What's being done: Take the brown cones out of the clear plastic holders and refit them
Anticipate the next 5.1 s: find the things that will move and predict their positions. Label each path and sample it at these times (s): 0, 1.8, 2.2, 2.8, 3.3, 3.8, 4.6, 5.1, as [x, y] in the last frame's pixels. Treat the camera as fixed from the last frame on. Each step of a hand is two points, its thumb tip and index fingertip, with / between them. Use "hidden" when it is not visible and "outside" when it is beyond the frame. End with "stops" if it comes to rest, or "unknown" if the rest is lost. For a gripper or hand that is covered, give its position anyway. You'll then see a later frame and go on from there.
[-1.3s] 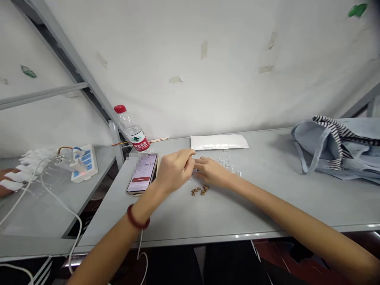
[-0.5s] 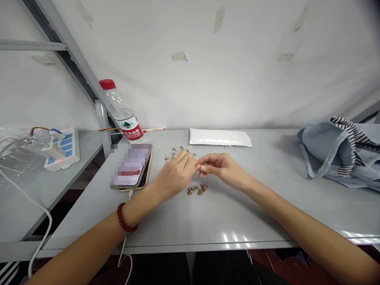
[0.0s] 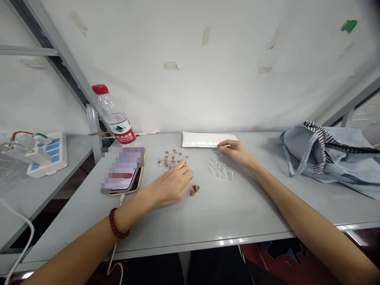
clear plastic holder: hidden [180, 163] [187, 162] [194, 172] [208, 164] [212, 157] hidden hidden
left hand: [191, 180]/[188, 187] [182, 166]/[180, 167] [187, 164]/[186, 163] [194, 170]/[197, 173] [190, 166]/[188, 174] [185, 173]/[186, 178] [185, 175]/[183, 175] [191, 172]/[191, 175]
right hand: [220, 148]/[218, 149] [271, 235]/[250, 217] [198, 165]/[194, 161] [196, 174]/[194, 174] [207, 162]/[208, 168] [214, 157]/[212, 157] [198, 174]/[193, 172] [195, 174]/[189, 171]

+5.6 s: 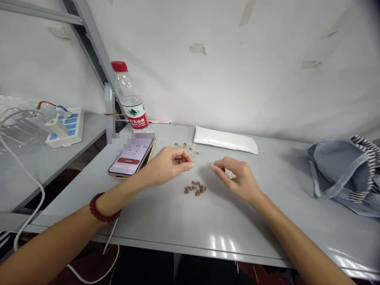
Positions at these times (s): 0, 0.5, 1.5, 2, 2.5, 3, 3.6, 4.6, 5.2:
clear plastic holder: [213, 166] [229, 156] hidden hidden hidden hidden hidden hidden hidden
clear plastic holder: hidden hidden [188, 169] [191, 169] [204, 173] [215, 170] [222, 161] hidden hidden
left hand: [195, 165]/[193, 168] [192, 171]/[193, 176] [186, 169]/[184, 171] [189, 171]/[189, 171] [206, 172]/[206, 173] [201, 174]/[197, 176] [191, 170]/[197, 167] [205, 170]/[203, 168] [201, 177]/[200, 176]
right hand: [215, 167]/[213, 172] [230, 156]/[228, 160] [222, 158]/[222, 165] [222, 159]/[221, 164] [205, 175]/[203, 174] [216, 169]/[214, 171] [223, 160]/[222, 165] [205, 177]/[199, 176] [220, 163]/[215, 163]

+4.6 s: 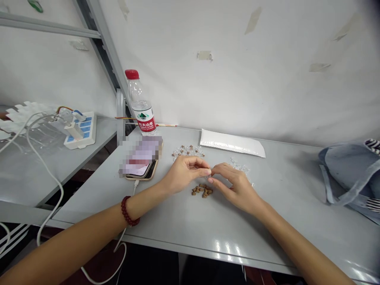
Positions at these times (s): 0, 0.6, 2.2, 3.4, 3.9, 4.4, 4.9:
left hand: [211, 172]/[210, 170] [207, 179]/[206, 178] [204, 174]/[204, 176] [185, 161]/[189, 161] [181, 176]/[188, 179] [196, 170]/[198, 173] [185, 178]/[190, 174]
right hand: [211, 179]/[206, 178] [226, 166]/[221, 166] [232, 163]/[230, 164] unknown

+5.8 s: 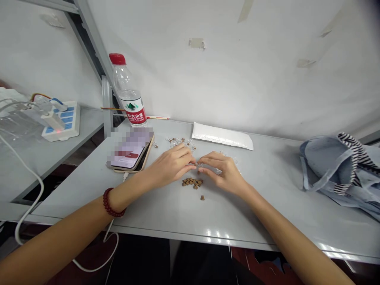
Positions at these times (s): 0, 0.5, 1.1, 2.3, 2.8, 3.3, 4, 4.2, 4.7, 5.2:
left hand: [195, 167]/[194, 166] [183, 158]/[186, 158] [159, 166]/[156, 168] [199, 170]/[198, 168] [197, 168]/[193, 173] [177, 148]/[178, 151] [187, 162]/[185, 164] [199, 166]/[198, 168] [174, 152]/[177, 156] [157, 145]/[161, 149]
right hand: [201, 168]/[196, 169] [219, 155]/[214, 153] [226, 152]/[222, 152] [199, 168]/[193, 167] [209, 161]/[205, 162] [218, 160]/[214, 160] [201, 168]/[195, 160] [202, 168]/[195, 166] [219, 156]/[216, 156] [218, 157]/[215, 157]

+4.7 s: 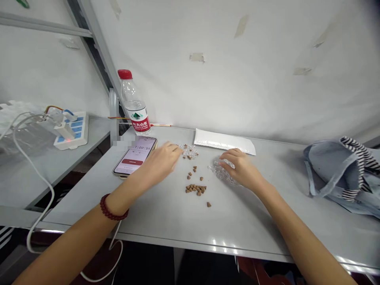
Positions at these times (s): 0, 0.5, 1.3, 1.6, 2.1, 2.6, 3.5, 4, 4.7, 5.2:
clear plastic holder: hidden hidden [207, 172] [213, 166] [215, 161] hidden hidden hidden hidden hidden
clear plastic holder: hidden hidden hidden hidden hidden hidden [191, 153] [196, 164] hidden hidden
left hand: [177, 158]/[180, 162] [160, 152]/[164, 156] [205, 173]/[210, 173] [194, 165]/[196, 167] [188, 160]/[192, 161] [204, 175]/[208, 180] [186, 158]/[189, 154] [194, 165]/[191, 170] [193, 176]/[207, 181] [186, 163]/[195, 165]
right hand: [221, 162]/[218, 162] [220, 162]/[217, 163] [208, 175]/[199, 176] [213, 169]/[207, 169] [218, 164]/[214, 163] [206, 161]/[201, 156] [196, 158]/[191, 153] [201, 163]/[197, 163] [208, 156]/[200, 152] [205, 158]/[193, 159]

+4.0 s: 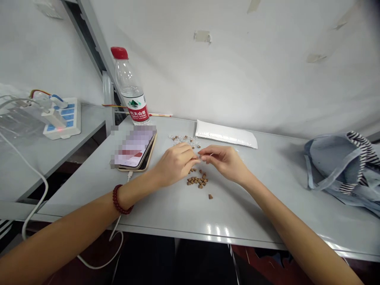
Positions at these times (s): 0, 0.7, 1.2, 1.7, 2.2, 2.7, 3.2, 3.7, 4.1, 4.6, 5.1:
clear plastic holder: hidden hidden [198, 148] [195, 153] [197, 157] [203, 161] [222, 148] hidden hidden hidden hidden
clear plastic holder: hidden hidden hidden hidden hidden hidden hidden hidden [190, 144] [204, 151] [200, 158]
left hand: [196, 158]/[194, 163] [196, 169]/[210, 174] [187, 155]/[197, 157] [195, 152]/[193, 160] [197, 156]/[192, 165] [200, 161]/[195, 168] [197, 166]/[202, 165] [217, 195]/[223, 174] [218, 205]/[223, 182] [189, 154]/[193, 159] [196, 158]/[197, 163]
right hand: [204, 156]/[199, 156] [210, 149]/[202, 145] [207, 150]/[195, 151] [204, 157]/[194, 157] [204, 157]/[198, 160] [208, 159]/[201, 163] [226, 149]/[222, 148] [207, 144]/[196, 143] [198, 145]/[191, 148] [209, 155]/[203, 153] [204, 161]/[198, 160]

